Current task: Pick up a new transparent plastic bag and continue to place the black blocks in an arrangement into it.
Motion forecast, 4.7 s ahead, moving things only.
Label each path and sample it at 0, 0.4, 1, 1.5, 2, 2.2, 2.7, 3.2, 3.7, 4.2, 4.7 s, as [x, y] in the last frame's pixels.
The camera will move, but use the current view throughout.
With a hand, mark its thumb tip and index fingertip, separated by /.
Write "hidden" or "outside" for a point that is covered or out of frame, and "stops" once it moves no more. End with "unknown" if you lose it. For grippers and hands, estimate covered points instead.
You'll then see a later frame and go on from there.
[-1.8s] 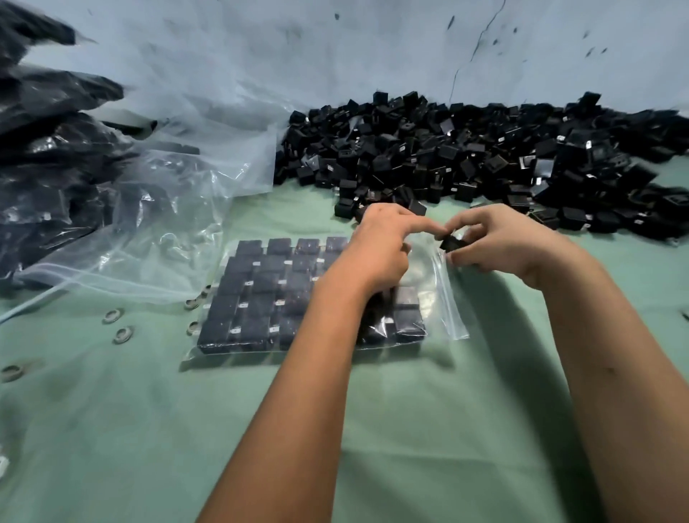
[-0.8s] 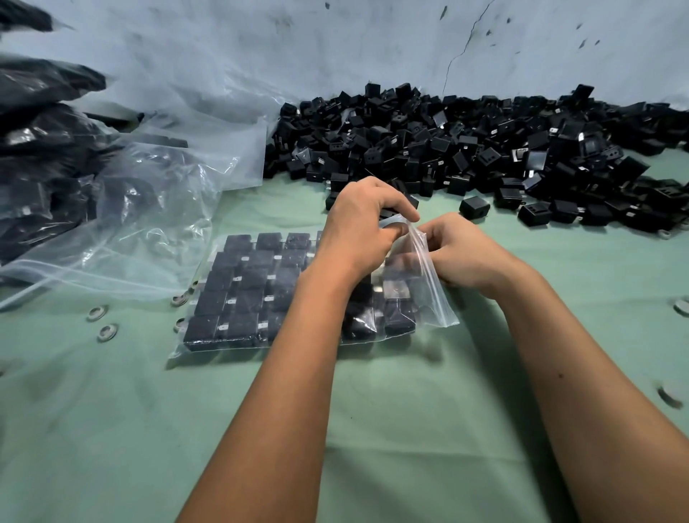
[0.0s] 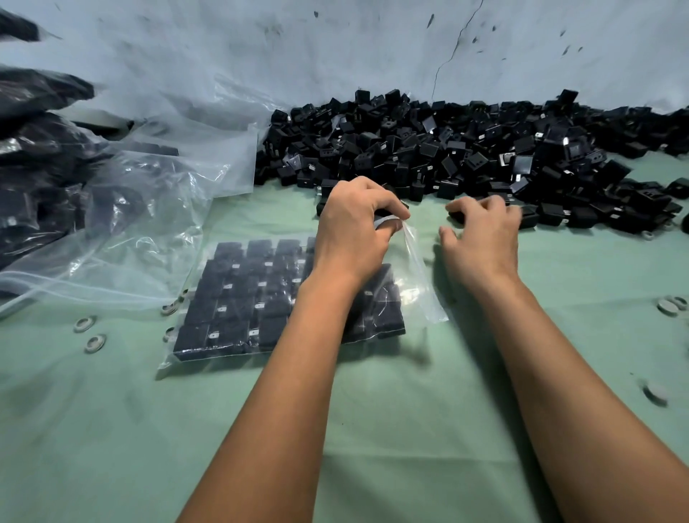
black block: [458, 216] [452, 228] [422, 226] [417, 247] [399, 248] [393, 250] [379, 256] stops
black block: hidden hidden hidden hidden hidden hidden [376, 220] [404, 213] [433, 205] [413, 239] [411, 226]
left hand: [396, 220]/[406, 212] [367, 218]/[379, 207] [381, 231]/[405, 226] [398, 246]/[409, 238] [406, 234]/[413, 226] [397, 230]/[404, 217] [343, 228]/[349, 225] [373, 230]/[388, 221] [373, 245]/[419, 231] [387, 245]/[396, 233] [391, 228]/[398, 221]
right hand: [445, 226]/[449, 211] [437, 226]/[452, 207] [417, 244]/[413, 218] [410, 264]/[408, 240] [390, 261]/[391, 248] [384, 263]/[384, 254] [388, 259]/[388, 247] [377, 221]/[378, 218] [450, 198]/[439, 197] [415, 234]/[410, 240] [405, 234]/[411, 222]

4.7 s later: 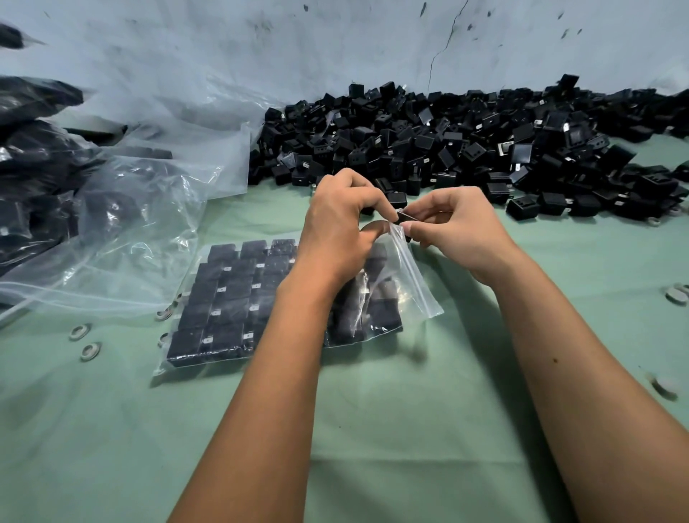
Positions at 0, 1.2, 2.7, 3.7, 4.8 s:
black block: [406, 221] [377, 237] hidden hidden hidden
black block: hidden hidden hidden [417, 200] [417, 298]
left hand: [385, 225]/[393, 216] [351, 226]/[351, 226] [405, 232]/[376, 207] [387, 251]/[428, 253] [396, 251]/[411, 240]
right hand: [401, 229]/[407, 218] [386, 238]/[381, 240] [426, 209]/[405, 198] [403, 210]/[404, 201] [428, 305]/[407, 296]

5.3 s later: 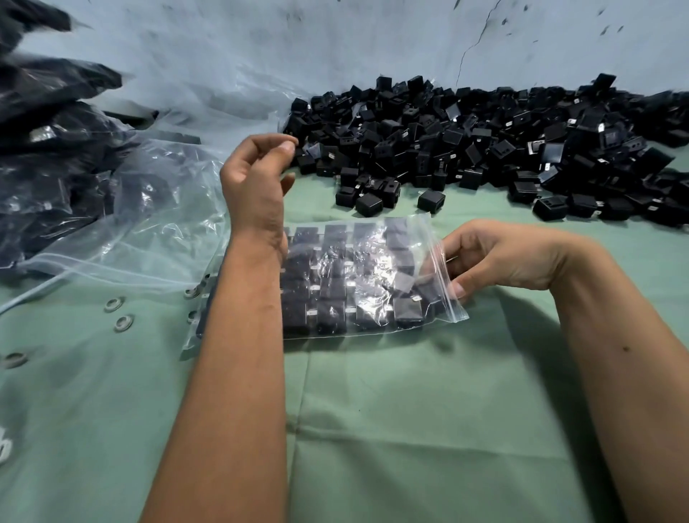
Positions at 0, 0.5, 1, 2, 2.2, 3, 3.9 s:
black block: [431, 293] [434, 308] [437, 310] [432, 313] stops
black block: [431, 201] [431, 201] [431, 201] [431, 201] [431, 201] [431, 198] [462, 210]
left hand: [293, 154]/[293, 148] [391, 212]/[394, 210] [397, 306]/[408, 267] [418, 252]/[437, 229] [411, 245]/[447, 226] [422, 252]/[433, 241] [423, 254]/[432, 241]
right hand: [452, 299]/[423, 285] [438, 302]/[428, 295] [432, 297]/[428, 294] [442, 287]/[446, 289] [454, 214]/[457, 217] [433, 235]/[415, 207] [456, 195]/[471, 193]

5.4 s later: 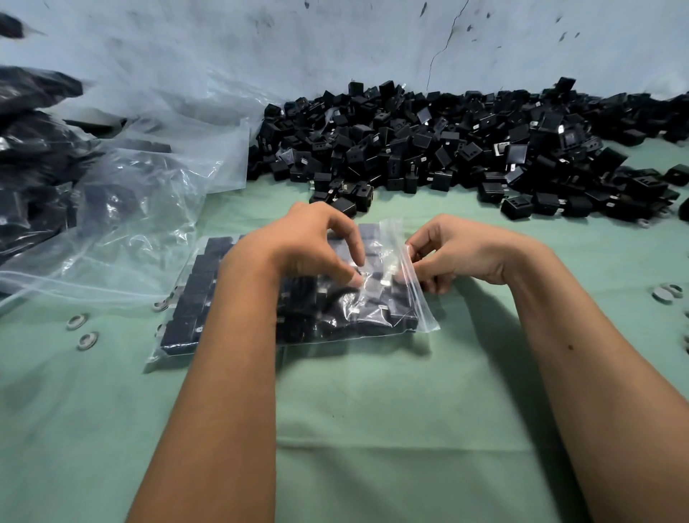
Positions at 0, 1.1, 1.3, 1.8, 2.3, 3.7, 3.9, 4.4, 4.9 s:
black block: [344, 207] [344, 207] [344, 207] [392, 224] [439, 242] [396, 261] [396, 263] stops
left hand: [365, 284]/[363, 262] [385, 264]/[358, 258] [354, 223]/[340, 222] [344, 216]/[340, 217] [385, 232]/[414, 225] [396, 236]/[409, 228] [397, 240]/[407, 227] [336, 225]/[346, 222] [303, 224]/[321, 216]
right hand: [396, 280]/[403, 281] [390, 280]/[394, 283] [410, 261]/[411, 267] [334, 205]/[354, 205] [437, 248]/[447, 244] [390, 259]/[393, 260] [391, 257]/[392, 261] [433, 221]/[422, 235] [343, 206]/[347, 179]

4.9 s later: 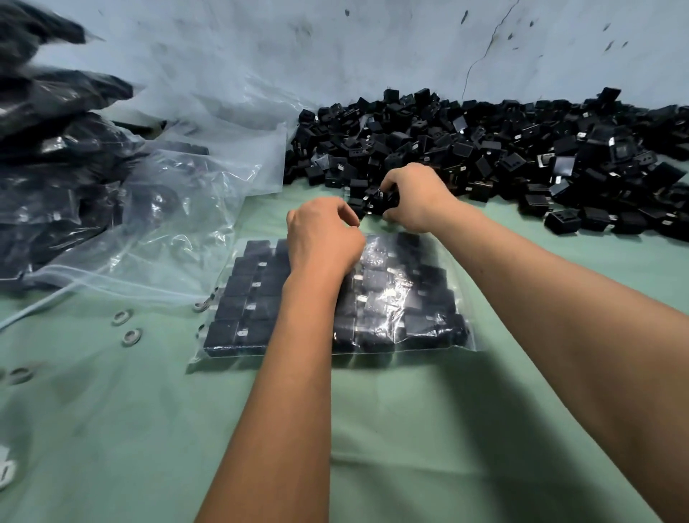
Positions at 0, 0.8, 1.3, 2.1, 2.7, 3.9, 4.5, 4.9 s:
black block: [389, 198] [480, 250] [452, 249] [459, 265] [450, 260] [427, 258] stops
left hand: [342, 231]/[361, 223] [432, 252]/[453, 253] [430, 247]/[439, 240] [436, 263]/[450, 255] [440, 248]/[451, 241] [405, 242]/[394, 243] [427, 242]/[403, 242] [422, 240]/[401, 243]
right hand: [380, 214]/[384, 187] [459, 245]/[462, 215] [449, 263]/[445, 244] [456, 247]/[454, 254] [436, 264]/[433, 254] [421, 255]/[430, 258] [460, 224]/[451, 233] [392, 218]/[375, 214]

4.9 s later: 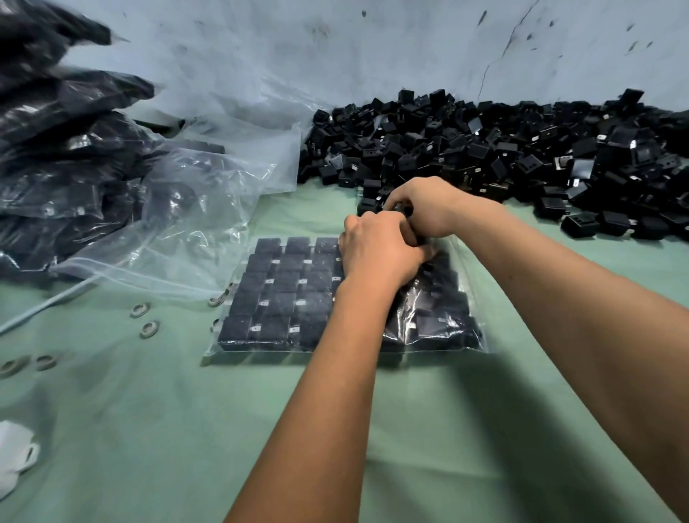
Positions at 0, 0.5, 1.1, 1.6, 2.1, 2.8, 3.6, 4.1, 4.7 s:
black block: [403, 209] [482, 236] [489, 237] [467, 244] [464, 245] [470, 245] [449, 240] [436, 237] [436, 237]
left hand: [435, 241]/[414, 244] [436, 238]/[422, 232] [447, 254]/[460, 246] [444, 245]/[455, 239] [448, 246]/[457, 238] [464, 228]/[429, 229] [441, 207]/[436, 211] [398, 225]/[401, 227] [415, 217]/[418, 222]
right hand: [405, 219]/[388, 214] [481, 246]/[465, 232] [455, 246]/[475, 251] [455, 260]/[460, 242] [446, 257]/[453, 240] [457, 256]/[450, 238] [457, 250]/[448, 241] [454, 228]/[459, 230] [440, 223]/[440, 210]

